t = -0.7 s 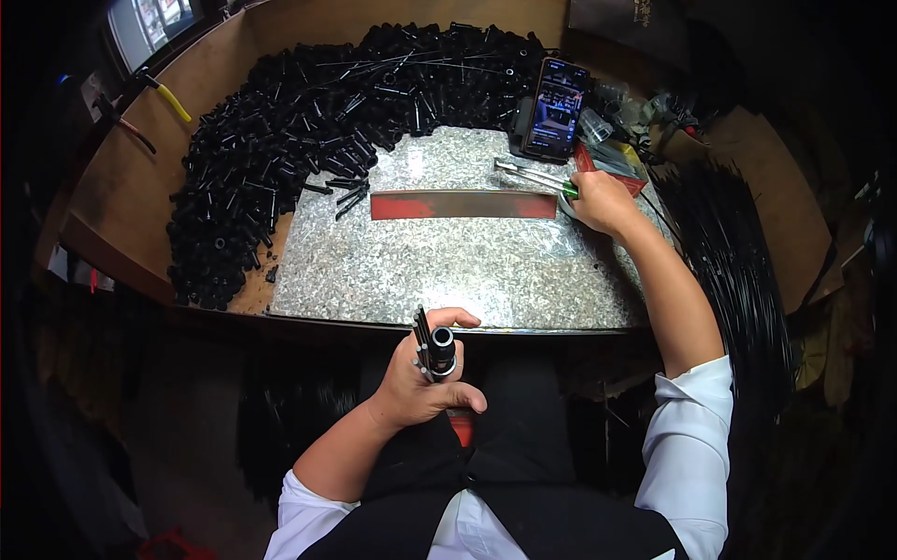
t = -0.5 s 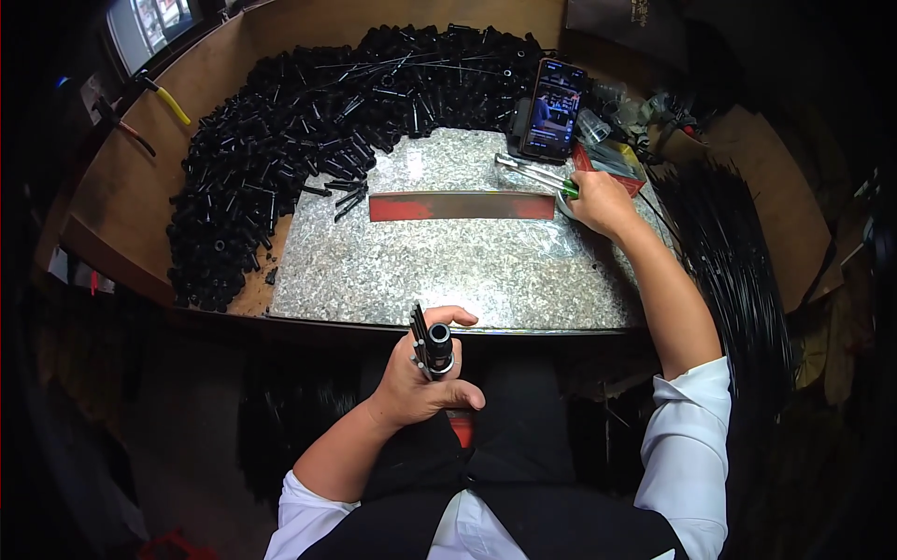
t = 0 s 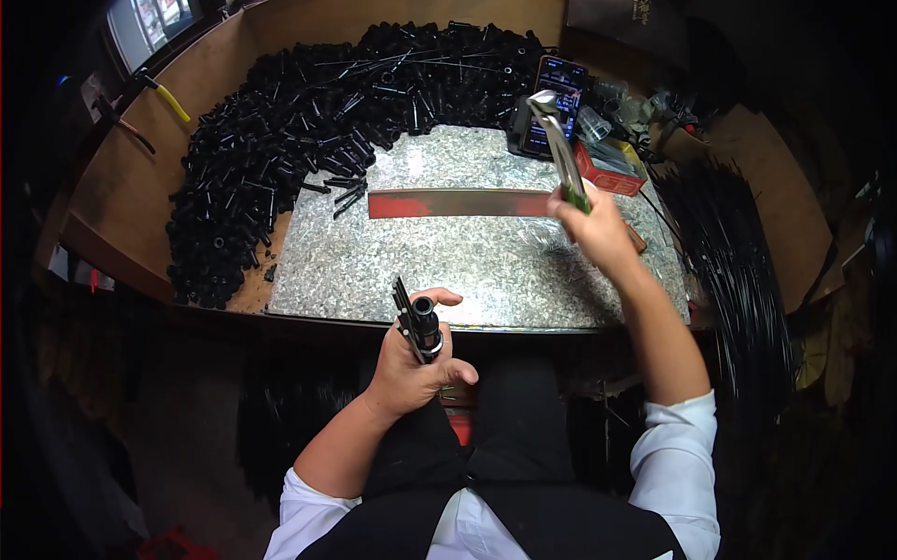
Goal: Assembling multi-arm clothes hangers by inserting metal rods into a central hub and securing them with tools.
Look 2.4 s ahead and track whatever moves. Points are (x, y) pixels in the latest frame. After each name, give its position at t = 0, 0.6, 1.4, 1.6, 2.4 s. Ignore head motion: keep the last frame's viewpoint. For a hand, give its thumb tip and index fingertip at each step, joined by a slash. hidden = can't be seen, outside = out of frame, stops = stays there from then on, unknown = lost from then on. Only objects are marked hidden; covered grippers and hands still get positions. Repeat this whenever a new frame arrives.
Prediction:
green-handled metal pincers: (562, 154) (514, 320) (537, 311) (523, 312) (483, 392)
left hand: (476, 378)/(443, 322) (484, 377)/(456, 299) (481, 379)/(457, 304) stops
right hand: (553, 209)/(555, 211) (460, 350)/(458, 342) (459, 350)/(459, 345) (457, 352)/(457, 345) (455, 368)/(458, 350)

